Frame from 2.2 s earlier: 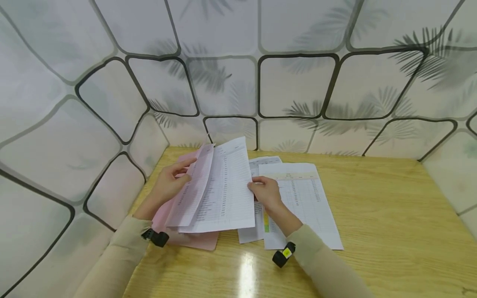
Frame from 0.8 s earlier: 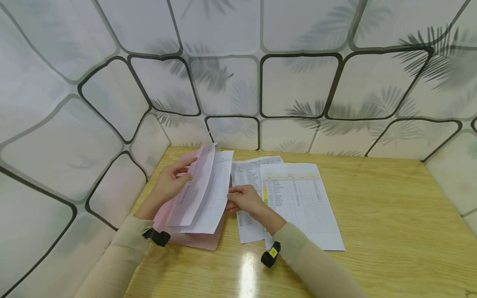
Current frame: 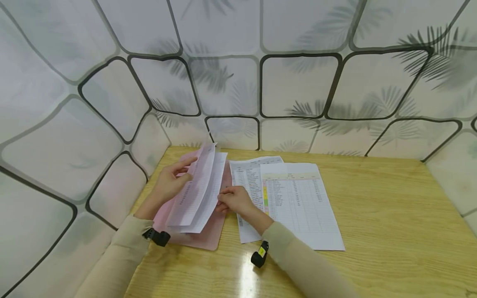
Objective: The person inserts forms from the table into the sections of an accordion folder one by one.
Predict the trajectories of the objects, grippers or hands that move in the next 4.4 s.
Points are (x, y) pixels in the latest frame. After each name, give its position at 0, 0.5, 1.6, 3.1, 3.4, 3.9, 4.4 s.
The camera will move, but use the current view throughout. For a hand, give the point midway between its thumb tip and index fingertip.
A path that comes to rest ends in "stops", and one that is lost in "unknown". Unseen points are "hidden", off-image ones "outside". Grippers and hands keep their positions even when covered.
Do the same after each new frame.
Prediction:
right hand: (217, 197) (215, 197) (218, 193) (286, 179) (297, 179) (309, 181) (318, 183)

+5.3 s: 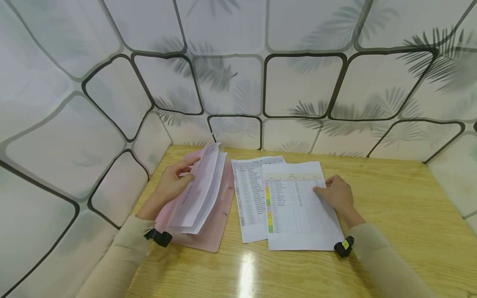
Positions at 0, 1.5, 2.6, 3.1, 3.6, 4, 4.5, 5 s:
form with yellow and green highlights: (300, 204) (285, 201) (265, 197) (258, 194) (250, 192) (247, 191) (245, 191) (238, 196)
right hand: (321, 187) (308, 180) (289, 176) (282, 174) (277, 173) (274, 174) (273, 174) (265, 179)

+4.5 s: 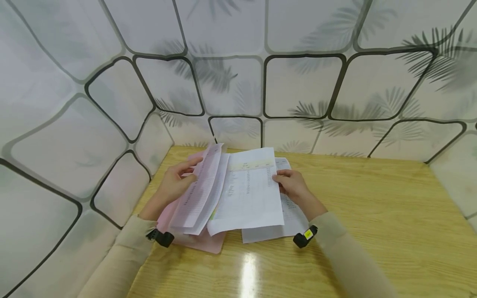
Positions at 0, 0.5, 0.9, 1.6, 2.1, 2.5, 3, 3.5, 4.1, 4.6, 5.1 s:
form with yellow and green highlights: (246, 191) (238, 196) (236, 200) (233, 201) (232, 198) (231, 197) (226, 199) (223, 200) (220, 200) stops
right hand: (273, 174) (266, 179) (264, 184) (259, 186) (258, 182) (255, 182) (245, 184) (239, 184) (235, 185) stops

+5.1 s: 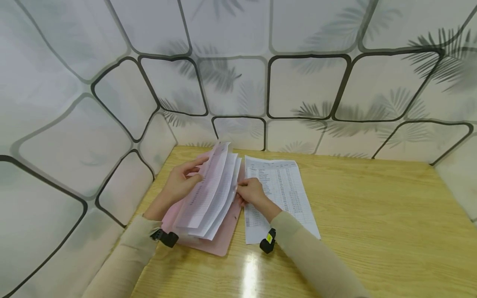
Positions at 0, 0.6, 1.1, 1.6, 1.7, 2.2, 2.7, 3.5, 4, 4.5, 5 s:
white form with gray table: (279, 199) (279, 199) (279, 199) (279, 199) (279, 199) (279, 199) (276, 201) (277, 199) (277, 199) (274, 195) (270, 194)
right hand: (235, 188) (242, 184) (268, 175) (293, 171) (294, 171) (297, 174) (298, 177) (300, 175) (300, 173) (298, 169) (295, 167)

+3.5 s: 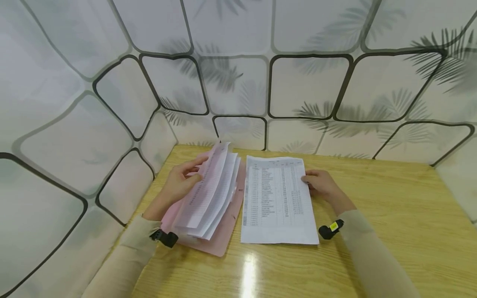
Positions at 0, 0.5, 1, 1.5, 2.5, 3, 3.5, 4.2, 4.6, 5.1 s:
white form with gray table: (278, 199) (278, 199) (275, 195) (272, 193) (270, 197) (276, 200) (274, 201) (273, 200) (266, 191) (271, 198)
right hand: (301, 175) (300, 173) (298, 169) (296, 167) (291, 167) (293, 166) (291, 163) (288, 158) (290, 156) (288, 162)

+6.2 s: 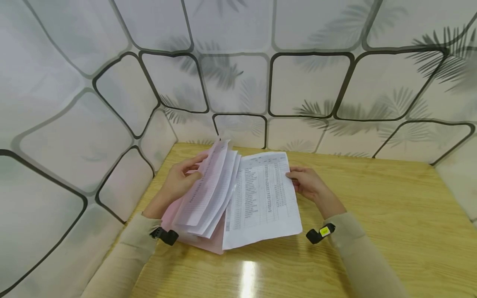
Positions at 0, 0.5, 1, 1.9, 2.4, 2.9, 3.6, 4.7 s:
white form with gray table: (261, 199) (252, 202) (244, 201) (239, 203) (237, 205) (234, 204) (231, 203) (228, 205)
right hand: (285, 171) (279, 177) (271, 177) (257, 187) (259, 198) (251, 194) (242, 190) (238, 198)

